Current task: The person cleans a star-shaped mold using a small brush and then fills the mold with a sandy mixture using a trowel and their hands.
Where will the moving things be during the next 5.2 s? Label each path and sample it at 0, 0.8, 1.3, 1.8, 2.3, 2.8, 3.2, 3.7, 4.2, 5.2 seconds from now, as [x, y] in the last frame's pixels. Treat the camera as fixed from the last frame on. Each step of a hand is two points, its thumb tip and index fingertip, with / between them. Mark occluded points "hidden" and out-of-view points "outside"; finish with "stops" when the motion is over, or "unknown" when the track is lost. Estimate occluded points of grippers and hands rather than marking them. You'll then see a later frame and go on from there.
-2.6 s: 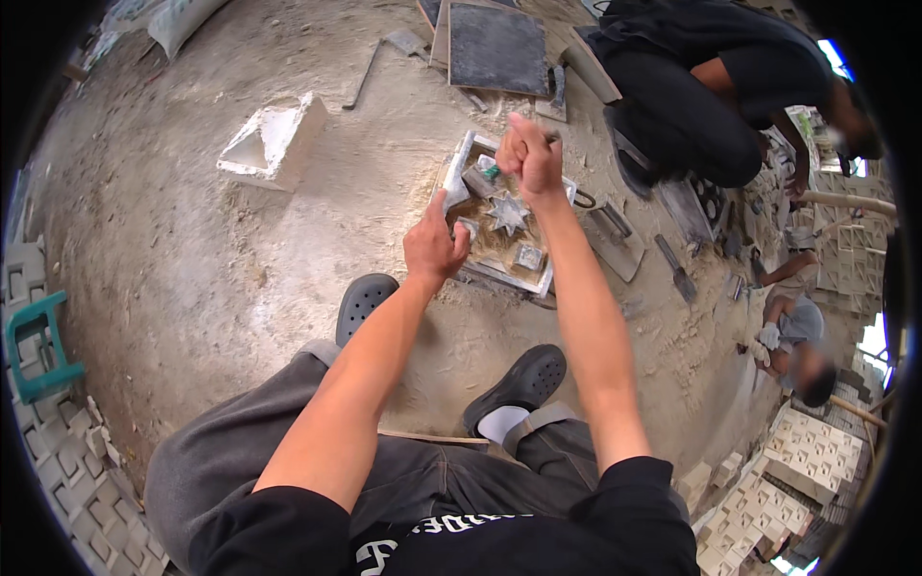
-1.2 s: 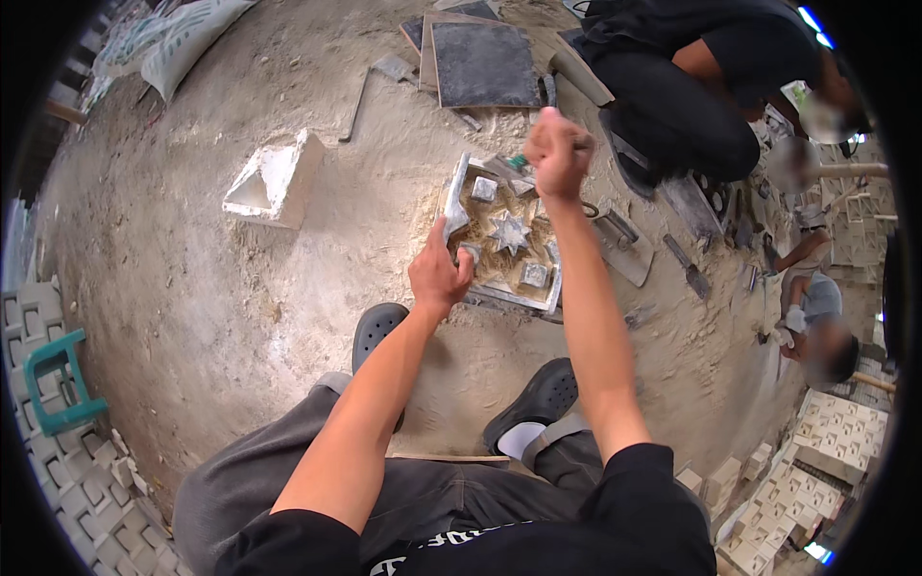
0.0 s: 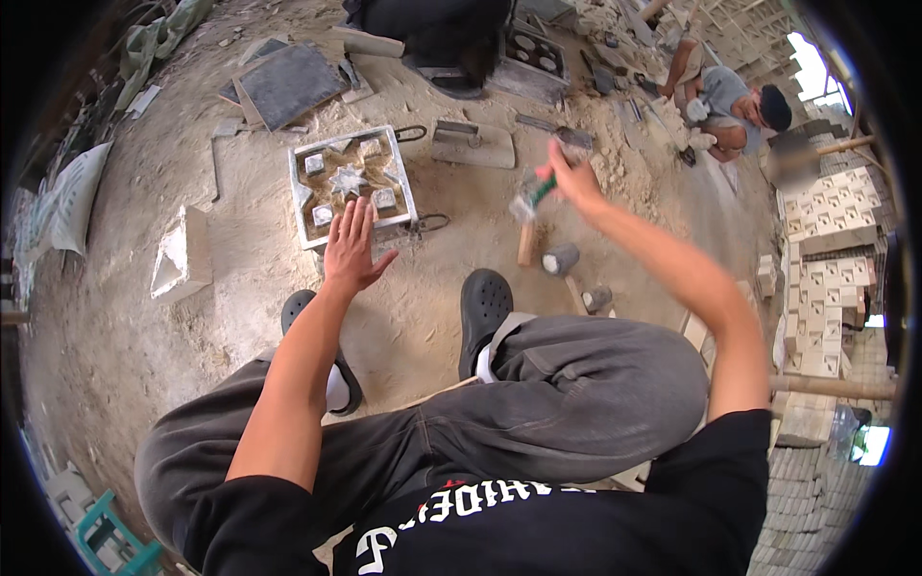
green-handled brush: [537, 193] [497, 239] stops
wooden-handled trowel: [527, 235] [527, 235] [506, 224] [559, 199] [592, 178] [605, 173] [595, 187] [393, 184] [391, 174] [609, 197]
left hand: [395, 249]/[369, 204] [421, 226]/[409, 184] [428, 228]/[422, 190] [426, 231]/[419, 201] [424, 233]/[417, 204] [425, 230]/[420, 194] [395, 212]/[372, 163] [364, 218]/[307, 177] [358, 208]/[307, 170] [366, 229]/[356, 188]
right hand: [548, 142]/[543, 175] [531, 251]/[537, 260] [500, 256]/[511, 261] [555, 220]/[562, 227] [600, 179]/[602, 176] [603, 184]/[611, 183] [599, 209]/[609, 196] [430, 205]/[427, 177] [419, 194]/[410, 167] [611, 204]/[610, 210]

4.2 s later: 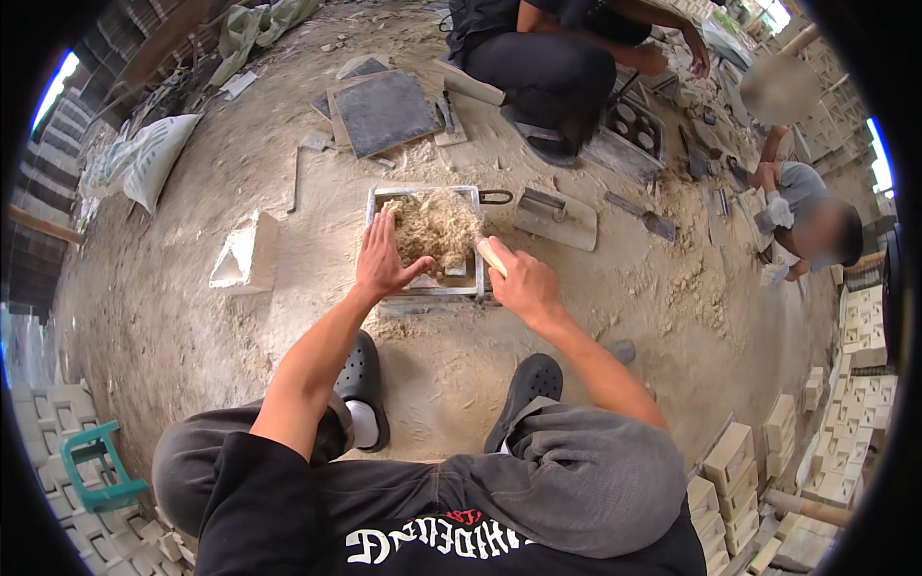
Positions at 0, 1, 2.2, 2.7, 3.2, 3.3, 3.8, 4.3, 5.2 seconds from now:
wooden-handled trowel: [473, 239] [683, 292] [599, 257] [466, 243] [452, 249] [454, 245] [455, 239] [460, 244] [481, 245]
left hand: [433, 264]/[390, 212] [436, 288]/[435, 242] [413, 278]/[381, 223] [427, 268]/[382, 209] [431, 270]/[389, 209] [429, 268]/[388, 207] [424, 277]/[394, 221] [417, 279]/[382, 226] [420, 311]/[420, 271]
right hand: [495, 270]/[492, 240] [683, 304]/[680, 309] [613, 290]/[623, 268] [485, 269]/[489, 243] [476, 272]/[477, 245] [472, 271]/[474, 244] [477, 271]/[470, 241] [482, 274]/[478, 245] [507, 286]/[501, 256]

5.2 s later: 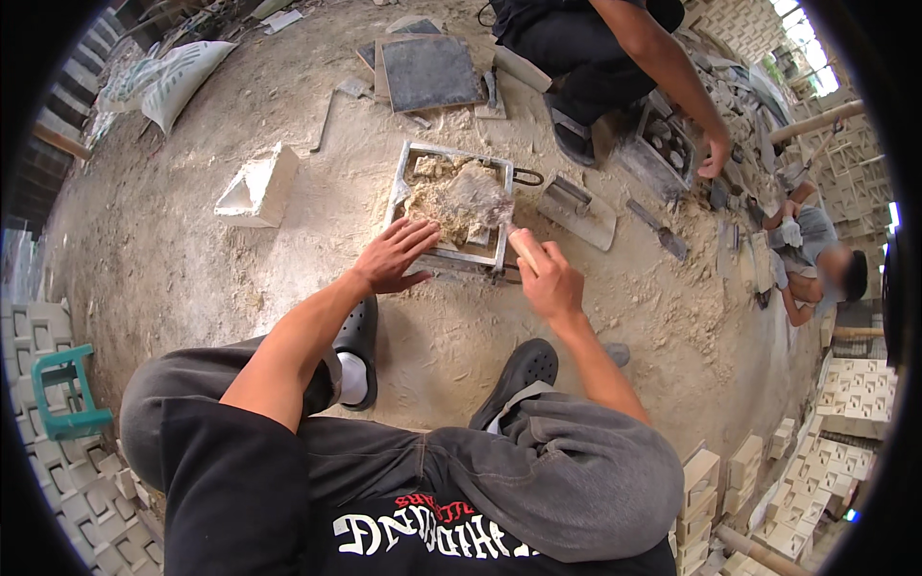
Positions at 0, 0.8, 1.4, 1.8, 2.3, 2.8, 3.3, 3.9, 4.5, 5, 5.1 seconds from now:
wooden-handled trowel: [503, 219] [546, 221] [532, 207] [524, 201] [517, 217] [513, 215] [500, 212] [500, 231] [534, 237] [533, 227] [527, 226]
left hand: [428, 273]/[437, 233] [420, 234]/[417, 230] [452, 196]/[445, 193] [450, 213]/[444, 199] [430, 211]/[435, 198] [419, 207]/[421, 196] [418, 203]/[420, 192] [419, 197]/[419, 188] [456, 234]/[449, 235] [451, 208]/[440, 198] [451, 207]/[442, 194]
right hand: [523, 264]/[523, 233] [553, 261]/[564, 231] [562, 247]/[550, 219] [557, 244]/[542, 217] [548, 269]/[538, 241] [554, 263]/[532, 238] [547, 252]/[525, 231] [535, 259]/[518, 240] [557, 285]/[553, 251] [547, 280]/[557, 245] [542, 273]/[556, 244]

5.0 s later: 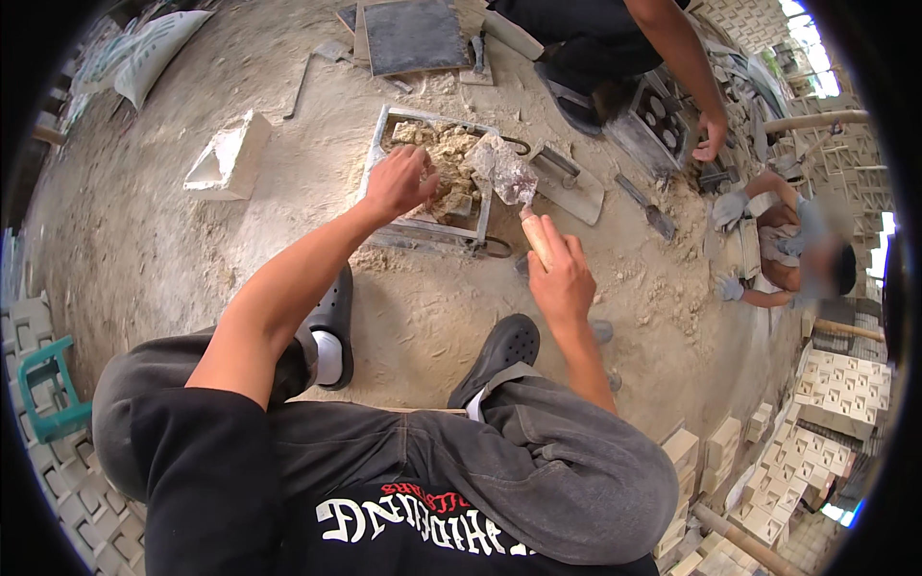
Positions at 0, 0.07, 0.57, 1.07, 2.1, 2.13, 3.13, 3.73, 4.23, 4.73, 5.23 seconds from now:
wooden-handled trowel: [521, 200] [515, 199] [474, 192] [472, 191] [468, 199] [470, 198] [527, 206] [617, 293] [679, 266] [683, 271] [583, 244]
left hand: [433, 177]/[421, 166] [434, 176]/[425, 161] [433, 180]/[422, 162] [431, 181]/[420, 165] [432, 180]/[415, 161] [433, 179]/[416, 160] [473, 239]/[474, 186] [433, 192]/[413, 146] [464, 201]/[443, 152] [416, 242]/[420, 181] [433, 203]/[413, 144]
right hand: [535, 257]/[546, 220] [529, 249]/[545, 219] [479, 245]/[495, 211] [479, 247]/[492, 208] [475, 253]/[487, 213] [474, 254]/[485, 214] [517, 255]/[538, 227] [612, 306]/[613, 310] [681, 264]/[675, 266] [681, 278]/[673, 279] [596, 274]/[592, 263]

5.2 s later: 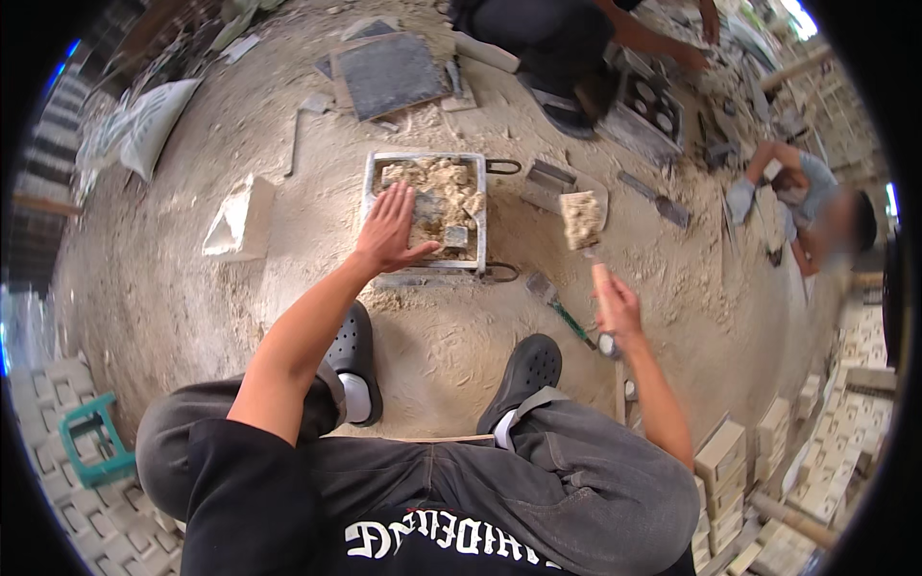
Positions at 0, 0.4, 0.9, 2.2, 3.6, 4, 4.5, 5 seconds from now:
wooden-handled trowel: [591, 252] [461, 207] [438, 188] [521, 219] [666, 278] [690, 242] [702, 253] [625, 229]
left hand: [433, 239]/[404, 185] [428, 224]/[381, 173] [419, 206]/[377, 155] [464, 237]/[463, 211] [457, 278]/[472, 239] [453, 277]/[469, 252] [452, 279]/[465, 248] [468, 274]/[473, 245]
right hand: [607, 281]/[603, 270] [473, 245]/[476, 224] [453, 222]/[461, 193] [522, 261]/[531, 241] [669, 282]/[664, 286] [698, 243]/[693, 243] [707, 265]/[701, 265] [645, 258]/[640, 245]

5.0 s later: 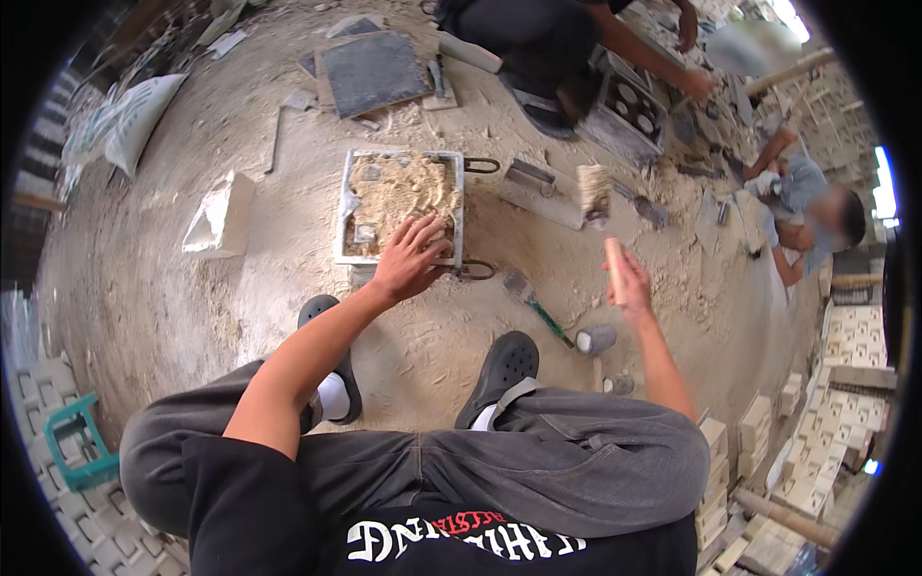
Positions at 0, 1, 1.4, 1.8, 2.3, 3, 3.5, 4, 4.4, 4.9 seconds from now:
green-handled brush: [537, 308] [537, 308] [537, 308] [537, 308] [537, 308] [537, 308] [537, 308] [533, 304] [534, 307] [510, 258]
wooden-handled trowel: [602, 228] [457, 234] [501, 243] [494, 245] [572, 284] [582, 321] [612, 287] stops
left hand: [444, 271]/[449, 242] [424, 262]/[393, 210] [456, 271]/[430, 211] [438, 268]/[395, 213] [477, 282]/[445, 231] [462, 195]/[411, 161] [491, 211]/[471, 156] [408, 157]/[383, 131] [414, 223]/[379, 185] [484, 288]/[497, 242]
right hand: [621, 256]/[616, 243] [490, 259]/[485, 238] [534, 276]/[529, 245] [525, 283]/[519, 253] [572, 311]/[580, 296] [579, 341]/[584, 335] [598, 316]/[619, 304] [542, 326]/[553, 318] [553, 324]/[562, 313] [534, 246]/[536, 245]

